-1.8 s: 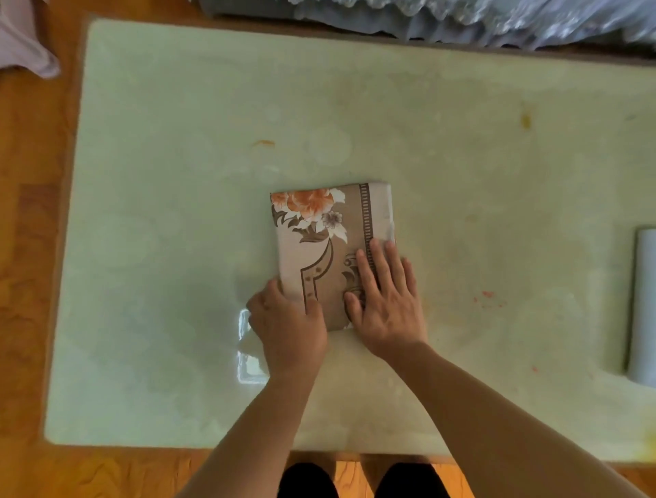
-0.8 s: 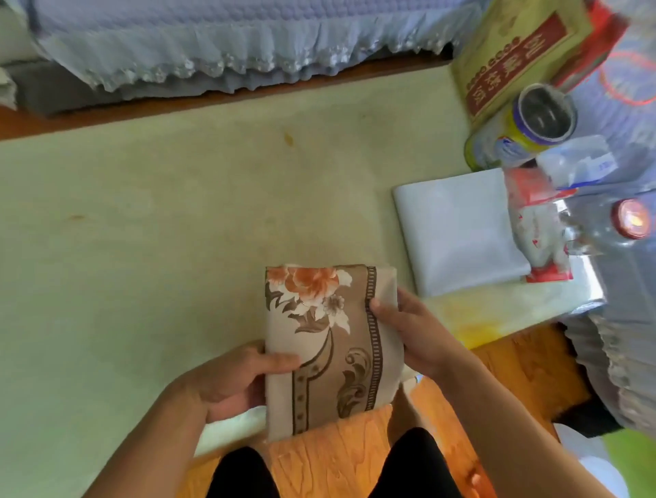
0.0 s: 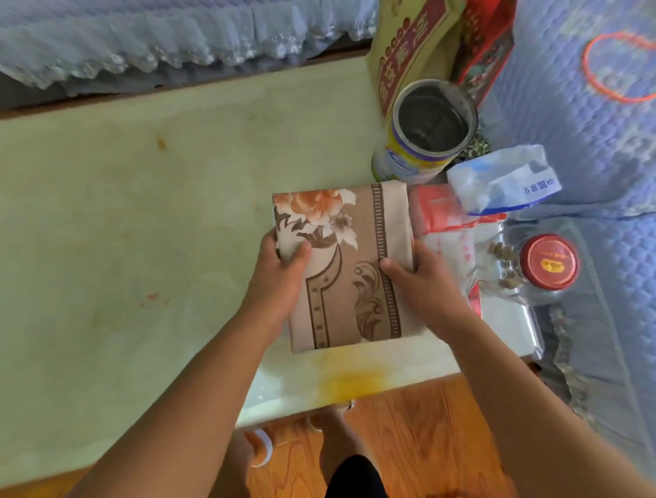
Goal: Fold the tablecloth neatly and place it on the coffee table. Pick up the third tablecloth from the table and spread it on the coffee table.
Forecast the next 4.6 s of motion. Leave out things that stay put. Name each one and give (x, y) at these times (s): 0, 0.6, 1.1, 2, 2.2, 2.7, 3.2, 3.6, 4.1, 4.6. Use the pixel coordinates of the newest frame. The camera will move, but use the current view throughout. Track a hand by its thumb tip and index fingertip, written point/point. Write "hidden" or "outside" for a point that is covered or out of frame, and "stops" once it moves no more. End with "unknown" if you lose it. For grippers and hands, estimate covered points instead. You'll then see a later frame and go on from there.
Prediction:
folded brown floral tablecloth: (348, 266) (333, 265) outside hidden hidden hidden hidden hidden hidden hidden
left hand: (309, 247)/(299, 236) (224, 388)/(222, 368) outside unknown
right hand: (382, 263)/(384, 252) (329, 275)/(335, 237) outside unknown

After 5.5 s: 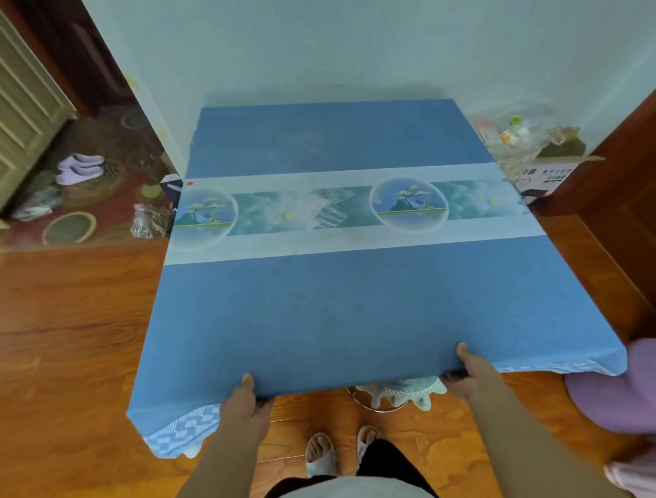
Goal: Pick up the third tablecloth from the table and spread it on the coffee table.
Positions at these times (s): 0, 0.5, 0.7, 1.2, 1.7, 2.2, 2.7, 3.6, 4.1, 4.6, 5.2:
blue patterned tablecloth: (352, 231) (352, 235) (358, 239) (361, 262) (402, 324) (373, 314) (355, 307) (438, 309) (434, 303) (429, 291) (399, 323)
square wooden dining table: (352, 231) (349, 232) (360, 242) stops
left hand: (253, 373)/(247, 378) (251, 377)/(249, 381) (247, 412)/(266, 418) (279, 462)/(293, 468) outside outside outside (345, 496)/(345, 463) (319, 467)/(316, 465) (322, 468)/(324, 474) (318, 488)/(323, 493)
right hand: (452, 341)/(456, 350) (458, 358)/(457, 364) (471, 408)/(459, 414) (433, 386)/(411, 386) outside outside (566, 497)/(555, 489) outside (599, 480)/(593, 463) outside outside

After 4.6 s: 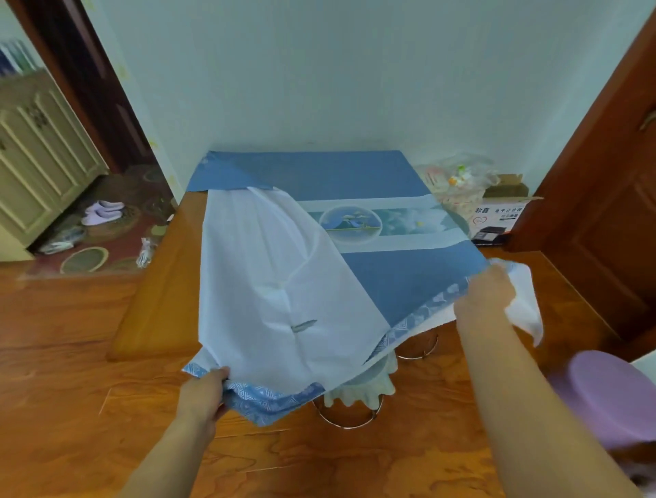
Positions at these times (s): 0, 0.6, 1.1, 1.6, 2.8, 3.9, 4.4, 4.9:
blue patterned tablecloth: (333, 267) (305, 285) (287, 289) (284, 294) outside hidden hidden hidden
left hand: (230, 372)/(229, 376) (223, 384)/(226, 387) (238, 402)/(247, 397) (234, 411)/(235, 405) outside unknown
right hand: (487, 265)/(485, 270) (377, 397)/(371, 407) (283, 443)/(273, 430) (343, 412)/(337, 403) outside unknown

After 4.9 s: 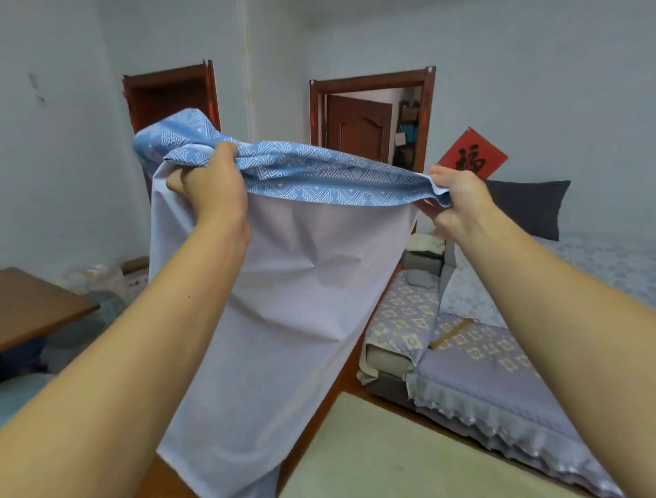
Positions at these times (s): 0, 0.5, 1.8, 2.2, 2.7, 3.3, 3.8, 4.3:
blue patterned tablecloth: (282, 298) outside outside outside outside outside outside outside
left hand: (230, 143)/(200, 158) outside outside outside outside outside outside outside
right hand: (430, 188)/(427, 175) outside outside outside outside outside outside outside

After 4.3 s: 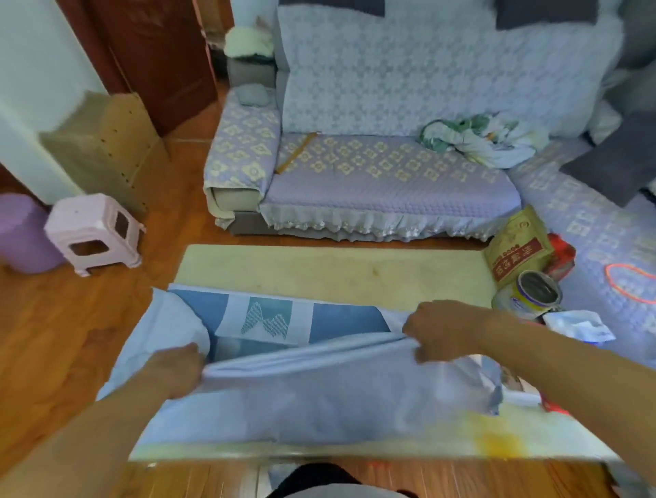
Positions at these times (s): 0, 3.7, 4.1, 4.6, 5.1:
blue patterned tablecloth: (302, 370) hidden hidden (392, 470) outside

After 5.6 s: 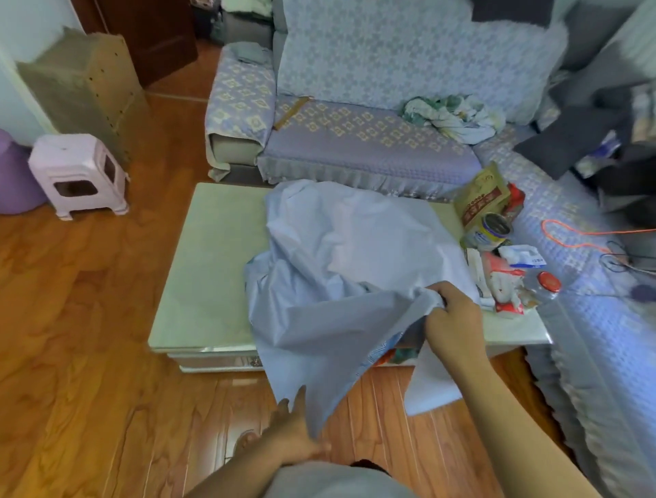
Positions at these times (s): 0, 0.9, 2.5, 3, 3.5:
blue patterned tablecloth: (354, 282) (397, 269) outside (316, 187) (302, 318)
left hand: (341, 447)/(300, 384) (258, 308)/(224, 280) outside unknown
right hand: (433, 307)/(420, 303) (493, 306)/(495, 290) outside (516, 227)/(517, 231) (470, 470)/(459, 457)

